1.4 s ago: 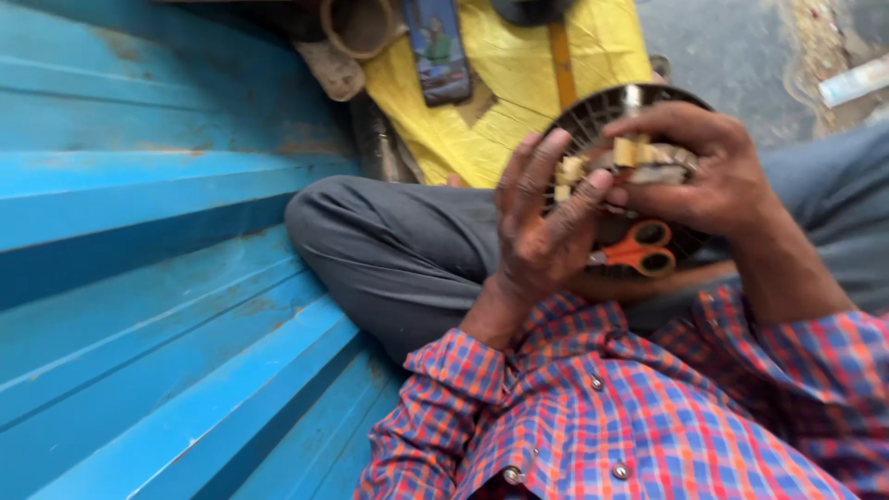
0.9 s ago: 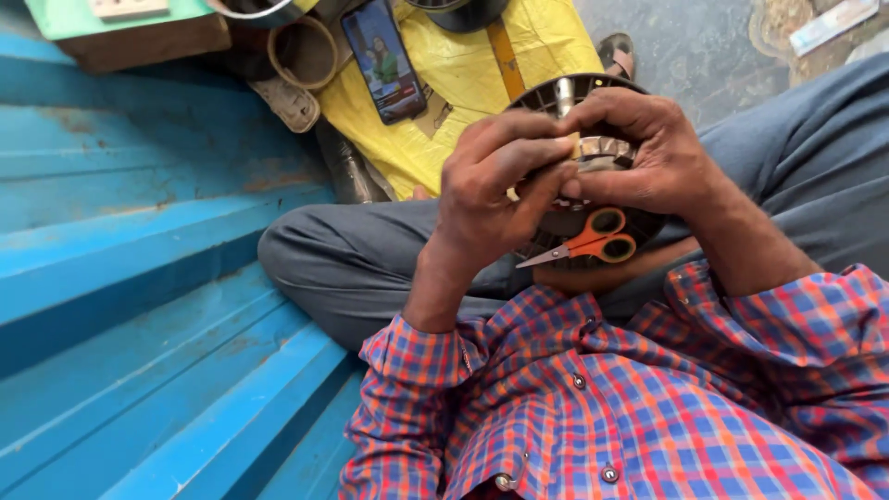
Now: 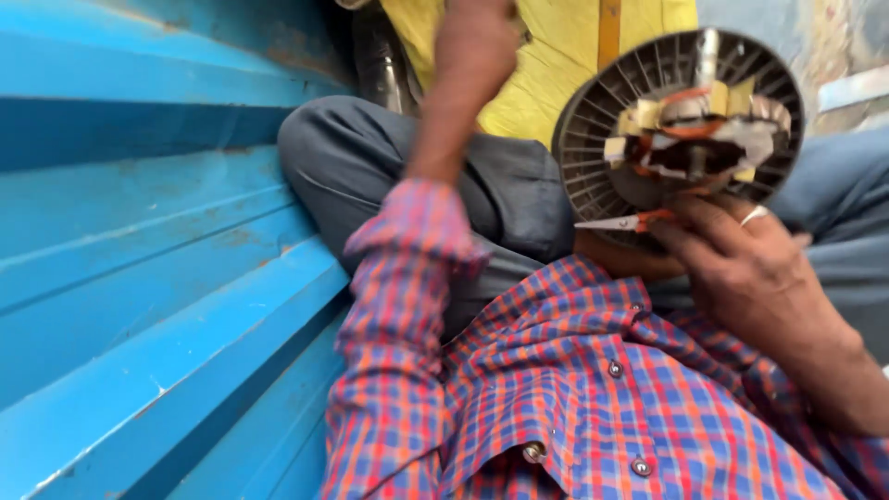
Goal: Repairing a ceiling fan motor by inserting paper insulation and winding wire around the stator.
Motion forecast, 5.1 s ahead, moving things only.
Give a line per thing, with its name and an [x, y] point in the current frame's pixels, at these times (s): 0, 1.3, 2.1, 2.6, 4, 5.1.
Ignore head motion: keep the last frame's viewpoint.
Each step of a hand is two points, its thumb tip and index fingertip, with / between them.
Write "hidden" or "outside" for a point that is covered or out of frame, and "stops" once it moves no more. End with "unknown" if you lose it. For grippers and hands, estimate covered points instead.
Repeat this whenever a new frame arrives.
orange-handled scissors: [642, 221] [714, 318] [678, 270] [662, 261] [683, 262] [674, 252]
brown insulation paper sheet: [521, 31] [686, 258] [736, 173] [724, 166] [760, 202] [704, 165]
left hand: [513, 27]/[508, 9] [664, 258]/[735, 204] [663, 157]/[658, 133] [662, 153]/[654, 129] [718, 221]/[731, 158] [678, 165]/[671, 147]
right hand: [701, 261]/[657, 220] [730, 351]/[696, 275] [675, 322]/[677, 224] [659, 306]/[661, 222] [682, 294]/[676, 231] [668, 296]/[668, 224]

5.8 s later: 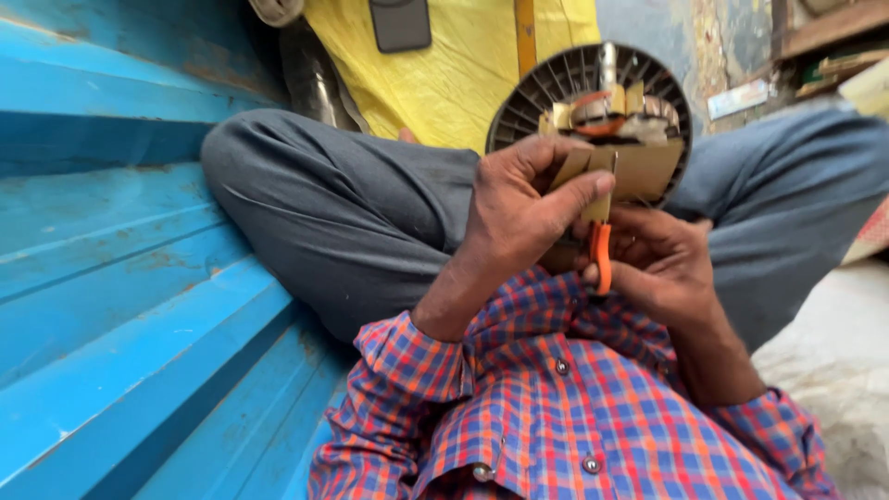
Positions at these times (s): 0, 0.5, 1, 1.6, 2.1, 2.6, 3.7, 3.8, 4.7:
orange-handled scissors: [601, 239] [602, 238] [574, 237] [750, 86] stops
brown insulation paper sheet: [628, 172] [619, 179] [561, 153] [592, 211] [612, 199] [630, 187] stops
fan stator with steel shaft: [608, 114] [608, 114] [608, 114] [608, 114] [608, 114] [608, 114] [608, 114] [608, 114] [627, 129]
small insulation paper strip: hidden hidden hidden hidden [693, 156] [719, 133] [687, 62] [682, 70] [690, 59]
left hand: [605, 177]/[600, 160] [619, 188]/[605, 156] [533, 126]/[538, 121] [604, 172]/[628, 146] [748, 122]/[753, 86] [630, 115]/[642, 87] [660, 84]/[701, 12] [665, 80]/[697, 8] [679, 30]/outside
right hand: [599, 268]/[599, 212] [596, 265]/[594, 193] [585, 273]/[574, 215] [619, 210]/[625, 136] [647, 203]/[643, 176] [760, 139]/[736, 136] [672, 108]/[703, 60] [664, 111]/[698, 66] [671, 106]/[696, 27]

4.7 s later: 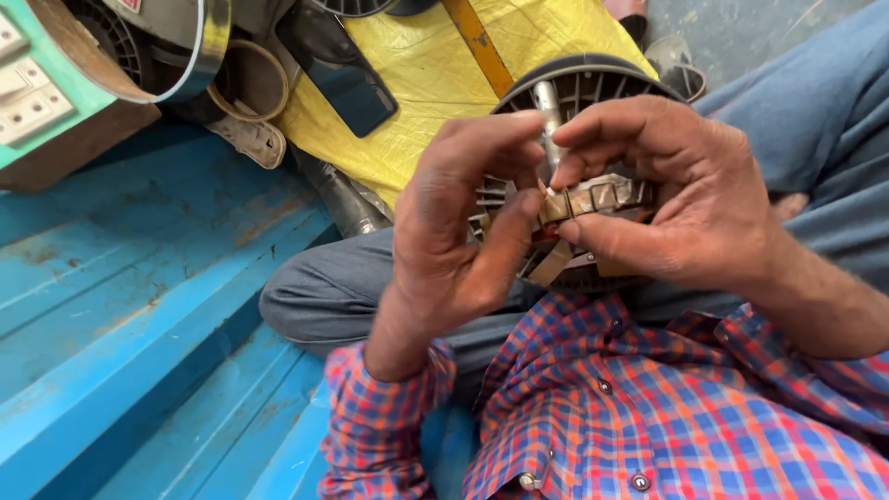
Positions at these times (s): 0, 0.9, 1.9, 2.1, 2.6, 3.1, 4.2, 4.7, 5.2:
fan stator with steel shaft: [576, 201] [603, 206] [563, 190] [553, 197] [539, 197] [572, 181] [533, 160] stops
small insulation paper strip: [554, 206] hidden [557, 214] [548, 218] [588, 209] [631, 200] hidden [513, 179] [513, 179]
small insulation paper strip: [551, 264] [551, 264] [551, 264] [551, 264] [551, 264] [551, 264] hidden [586, 223] [571, 189]
left hand: [522, 191]/[501, 105] [598, 281]/[577, 270] [560, 235]/[557, 217] [551, 235]/[544, 221] [540, 233]/[530, 213] [601, 209]/[604, 202] [612, 317]/[628, 295] [564, 237]/[550, 229] [583, 208]/[547, 177]
right hand: [574, 230]/[562, 136] [595, 242]/[589, 149] [572, 236]/[580, 182] [564, 243]/[570, 199] [554, 239]/[551, 196] [635, 228]/[646, 169] [626, 281]/[604, 231] [616, 226]/[618, 193] [591, 183]/[593, 163]

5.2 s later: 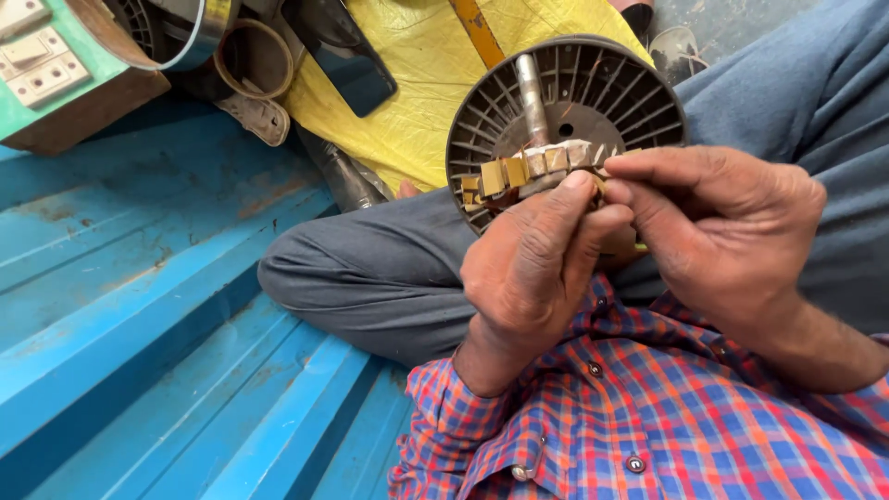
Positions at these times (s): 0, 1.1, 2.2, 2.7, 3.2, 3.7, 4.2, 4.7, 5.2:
fan stator with steel shaft: [542, 167] [576, 170] [565, 168] [572, 170] [567, 172] [580, 173] [573, 169] [561, 175] [543, 183]
small insulation paper strip: [600, 187] [620, 161] hidden [621, 157] [622, 151] [621, 161] [608, 164] [594, 167] [594, 163]
left hand: [614, 211]/[579, 176] [596, 171]/[569, 100] [669, 241]/[635, 239] [531, 201]/[525, 168] [542, 204]/[533, 185] [592, 209]/[609, 174] [602, 198]/[610, 162] [582, 198]/[575, 178] [546, 209]/[526, 188]
right hand: [624, 184]/[628, 161] [622, 194]/[669, 81] [647, 201]/[645, 105] [606, 205]/[630, 169] [595, 206]/[625, 157] [603, 192]/[641, 119] [599, 196]/[624, 141] [602, 202]/[614, 165] [585, 190]/[591, 163]

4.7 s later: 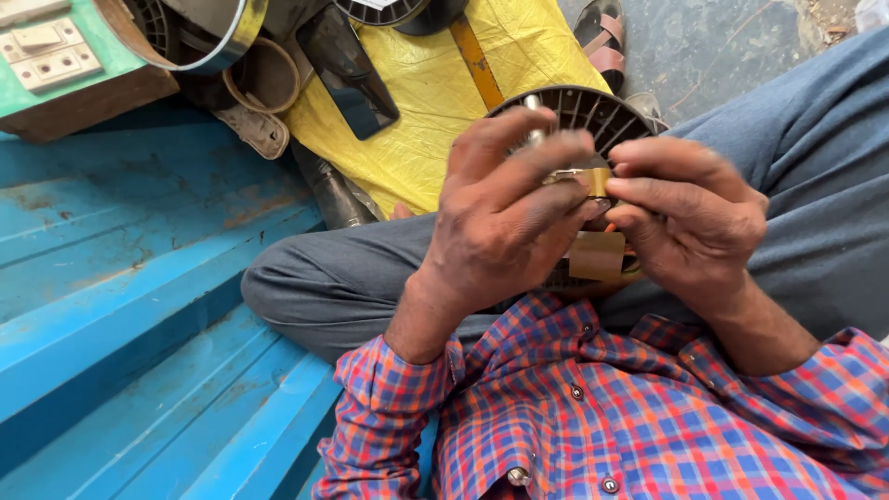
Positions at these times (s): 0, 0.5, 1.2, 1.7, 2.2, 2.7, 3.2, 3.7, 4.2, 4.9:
fan stator with steel shaft: [572, 182] [556, 187] [553, 227] [536, 215] [554, 199] [524, 201] [524, 201] [524, 201] [561, 200] [549, 199]
thin copper wire: hidden hidden hidden [576, 149] [614, 155] [566, 132] [644, 145] [745, 161] [881, 182] [834, 169]
left hand: [591, 202]/[589, 180] [557, 211]/[544, 187] [546, 255]/[525, 226] [531, 234]/[500, 236] [578, 125]/[549, 120] [536, 246]/[536, 236] [549, 273]/[555, 265] [539, 184]/[540, 155] [562, 149]/[563, 131] [551, 202]/[559, 184]
right hand: [606, 211]/[618, 176] [591, 200]/[599, 173] [633, 164]/[616, 131] [597, 135]/[589, 135] [656, 130]/[653, 115] [571, 103]/[565, 82] [606, 191]/[592, 179] [632, 307]/[601, 289] [691, 291]/[683, 279] [631, 289]/[614, 278]

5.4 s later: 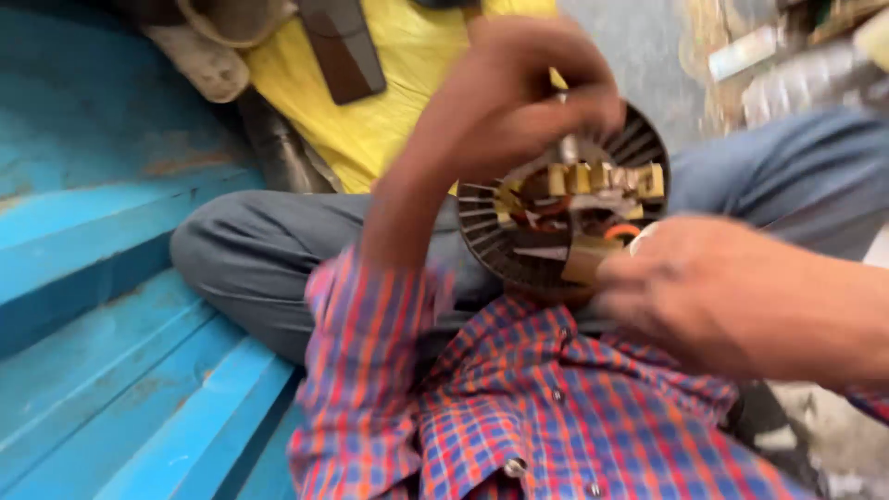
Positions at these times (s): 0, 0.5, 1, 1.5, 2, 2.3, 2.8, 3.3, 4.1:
thin copper wire: hidden hidden hidden hidden [646, 125] [634, 125] [612, 125] [590, 125] [588, 131]
left hand: [601, 113]/[599, 92] [571, 154]/[578, 129] [631, 100]/[613, 88] [633, 98]/[609, 93] [582, 84]/[559, 79] [659, 167]/[645, 156] [625, 88]/[607, 69] [570, 224]/[572, 206] [612, 228]/[601, 207]
right hand: [673, 268]/[659, 254] [686, 228]/[650, 204] [640, 172]/[625, 153] [662, 58]/[662, 45] [734, 211]/[721, 186] [664, 98]/[665, 74] [684, 103]/[682, 73] [608, 115]/[612, 94] [605, 113]/[612, 94]

